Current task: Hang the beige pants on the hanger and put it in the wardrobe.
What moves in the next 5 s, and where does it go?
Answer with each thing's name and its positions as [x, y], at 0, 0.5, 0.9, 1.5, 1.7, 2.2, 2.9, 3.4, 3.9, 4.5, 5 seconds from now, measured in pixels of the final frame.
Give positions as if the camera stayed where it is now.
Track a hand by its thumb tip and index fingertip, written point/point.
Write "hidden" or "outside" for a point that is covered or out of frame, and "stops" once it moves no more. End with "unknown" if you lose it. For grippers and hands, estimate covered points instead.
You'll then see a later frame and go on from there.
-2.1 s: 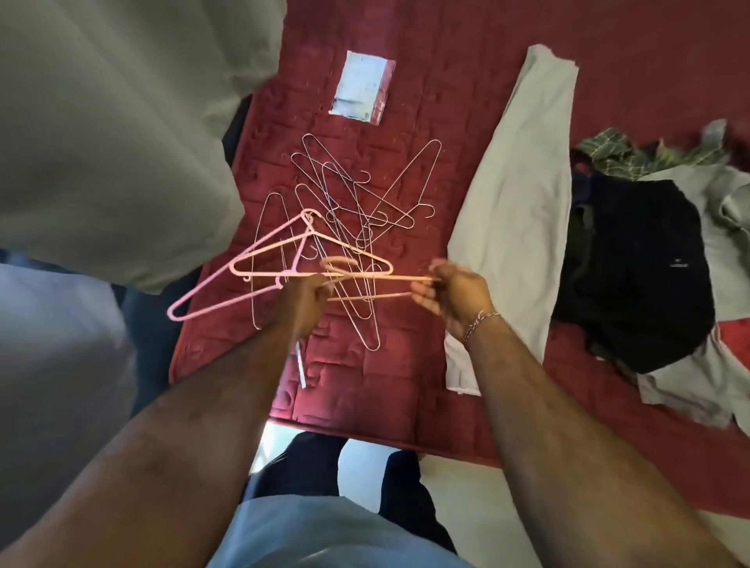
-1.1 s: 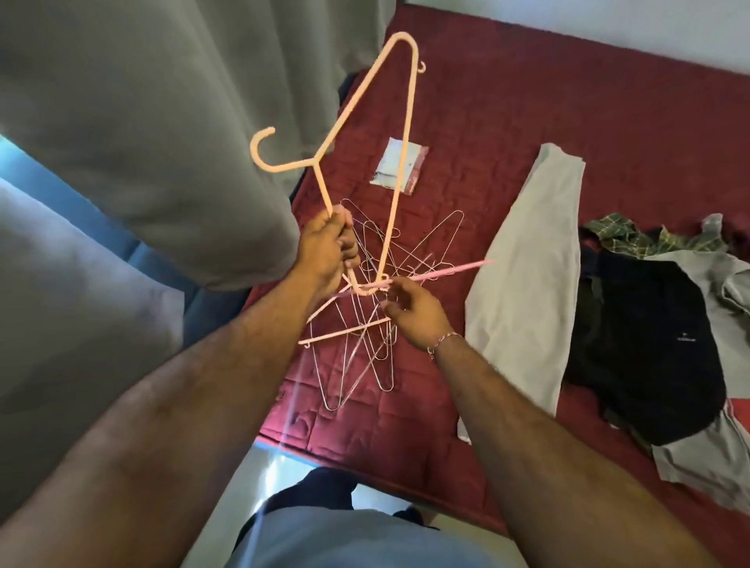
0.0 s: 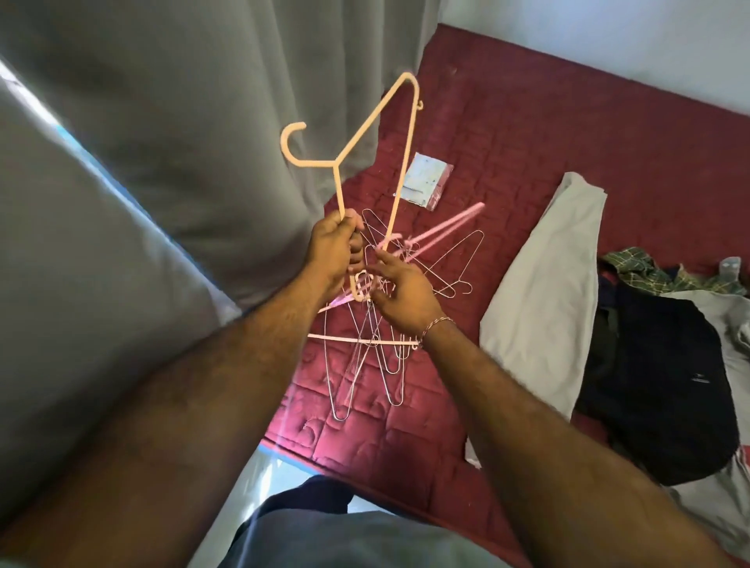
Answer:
orange plastic hanger: [373, 182] [372, 193] [377, 195] [358, 200] [345, 180] [389, 183] [386, 180] [384, 197] [490, 379] [520, 462] [520, 457]
pink plastic hanger: [410, 249] [346, 331] [380, 280] [311, 322] stops
left hand: [349, 218]/[360, 231] [350, 222]/[360, 237] [361, 225]/[367, 239] [339, 224]/[347, 238] [327, 203]/[337, 218] [359, 207]/[366, 223] [352, 202]/[360, 220] [351, 217]/[358, 239] [475, 369]/[471, 384] [454, 470]/[461, 430] [449, 464]/[464, 426]
right hand: [376, 293]/[365, 267] [383, 261]/[389, 290] [372, 256]/[383, 276] [377, 271]/[384, 264] [370, 321]/[388, 311] [397, 310]/[397, 309] [364, 288]/[350, 287] [369, 292]/[386, 271] [543, 395]/[558, 378] [582, 505]/[580, 507] [554, 478]/[554, 490]

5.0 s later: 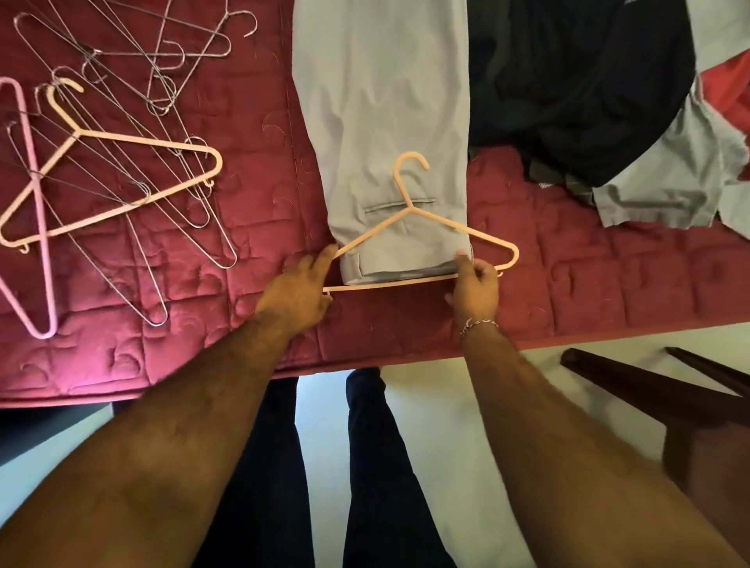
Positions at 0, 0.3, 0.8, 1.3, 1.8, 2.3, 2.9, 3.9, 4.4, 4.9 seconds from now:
orange plastic hanger: [410, 246] [408, 245] [407, 230] [390, 85] outside hidden hidden hidden hidden hidden
beige pants: [387, 100] [388, 112] [382, 98] [377, 133] [437, 32] hidden hidden hidden hidden hidden
left hand: [332, 299]/[332, 245] [337, 298]/[334, 249] [311, 259]/[303, 232] [278, 137]/[265, 108] outside unknown
right hand: [456, 250]/[461, 264] [431, 245]/[454, 266] [430, 261]/[434, 249] [426, 316]/[434, 294] [454, 332]/[460, 293] unknown

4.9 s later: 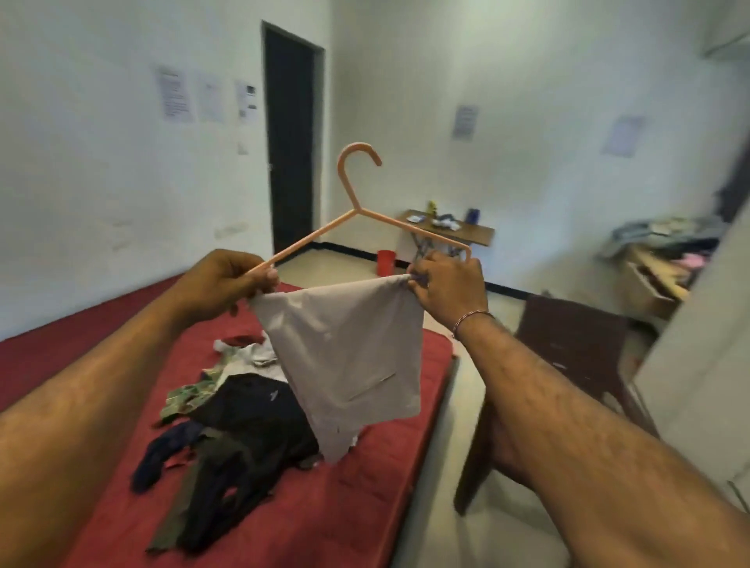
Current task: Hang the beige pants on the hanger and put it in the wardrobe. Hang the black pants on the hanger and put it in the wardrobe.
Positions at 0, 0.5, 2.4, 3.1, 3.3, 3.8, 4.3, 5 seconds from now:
orange plastic hanger: [357, 244] [743, 295] hidden hidden hidden hidden hidden hidden
beige pants: [352, 351] [676, 468] hidden hidden hidden hidden hidden hidden
left hand: [282, 270]/[275, 288] [621, 279]/[589, 310] unknown
right hand: [406, 278]/[410, 275] outside unknown

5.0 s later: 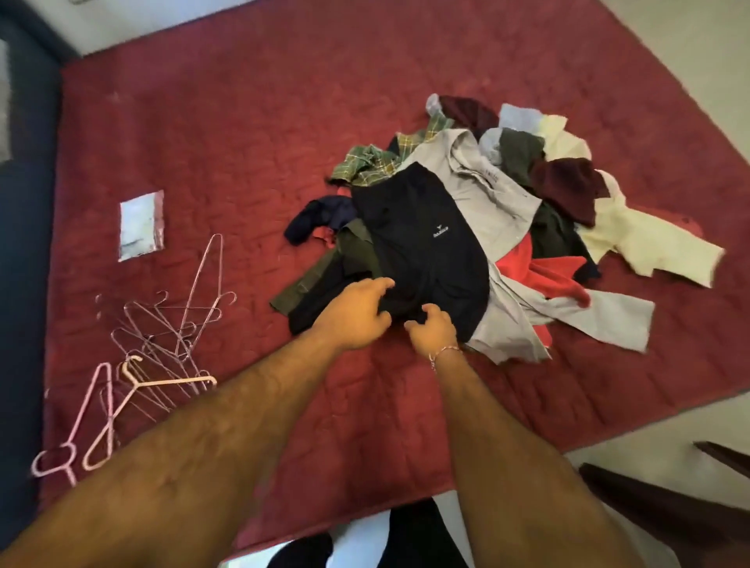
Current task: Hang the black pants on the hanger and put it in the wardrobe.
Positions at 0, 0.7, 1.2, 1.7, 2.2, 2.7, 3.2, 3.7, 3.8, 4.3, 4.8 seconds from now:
black pants: [422, 252] [395, 261] [293, 283] [262, 339] [237, 366] [252, 287] [188, 116] outside outside outside outside
left hand: [385, 316]/[389, 283] [287, 233]/[311, 258] [189, 297]/[205, 252] [115, 370]/[116, 330] [79, 366]/[72, 369] [95, 330]/[70, 322] outside unknown
right hand: [408, 324]/[423, 309] [307, 265]/[289, 282] [268, 261]/[252, 274] [107, 325]/[70, 308] [67, 365]/[72, 323] [27, 188]/[20, 181] unknown

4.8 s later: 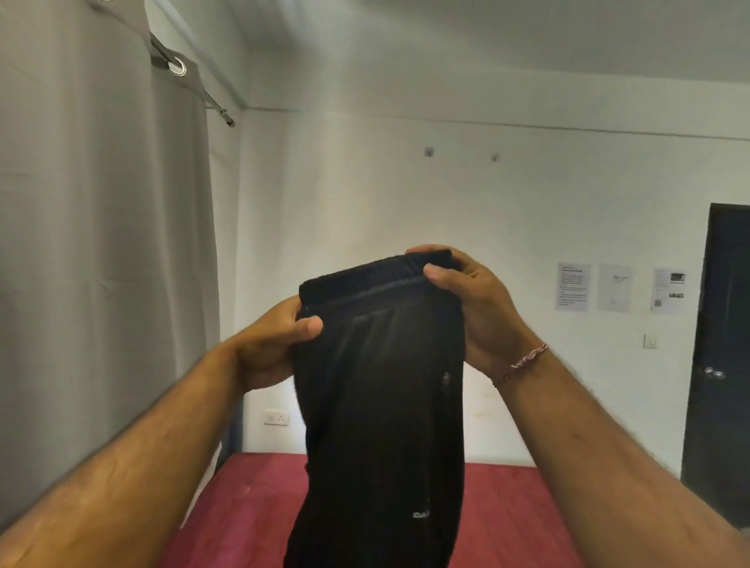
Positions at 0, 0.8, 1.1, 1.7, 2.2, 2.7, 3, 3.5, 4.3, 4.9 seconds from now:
black pants: [381, 416] [364, 410] [356, 471] outside outside outside outside outside outside outside
left hand: [336, 326]/[352, 307] [330, 335]/[333, 325] [314, 469]/[320, 449] outside outside outside outside outside outside outside
right hand: [426, 273]/[411, 262] [408, 352]/[400, 331] [401, 451]/[390, 426] outside outside outside outside outside outside outside

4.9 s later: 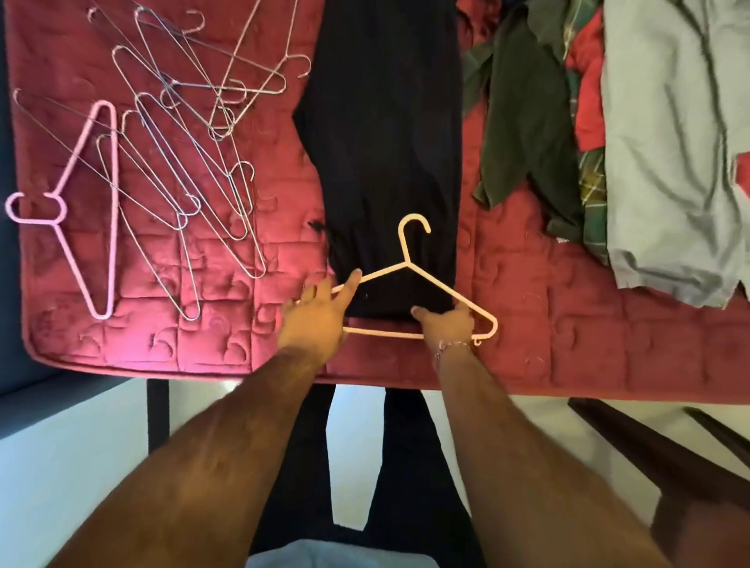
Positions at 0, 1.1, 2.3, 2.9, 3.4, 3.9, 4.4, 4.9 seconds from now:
orange plastic hanger: [407, 300] outside hidden hidden hidden hidden hidden hidden
black pants: [387, 141] [410, 154] outside hidden hidden hidden hidden hidden
left hand: [345, 334]/[352, 269] [291, 95]/[295, 8] unknown
right hand: [406, 305]/[440, 303] [439, 349]/[442, 314] unknown

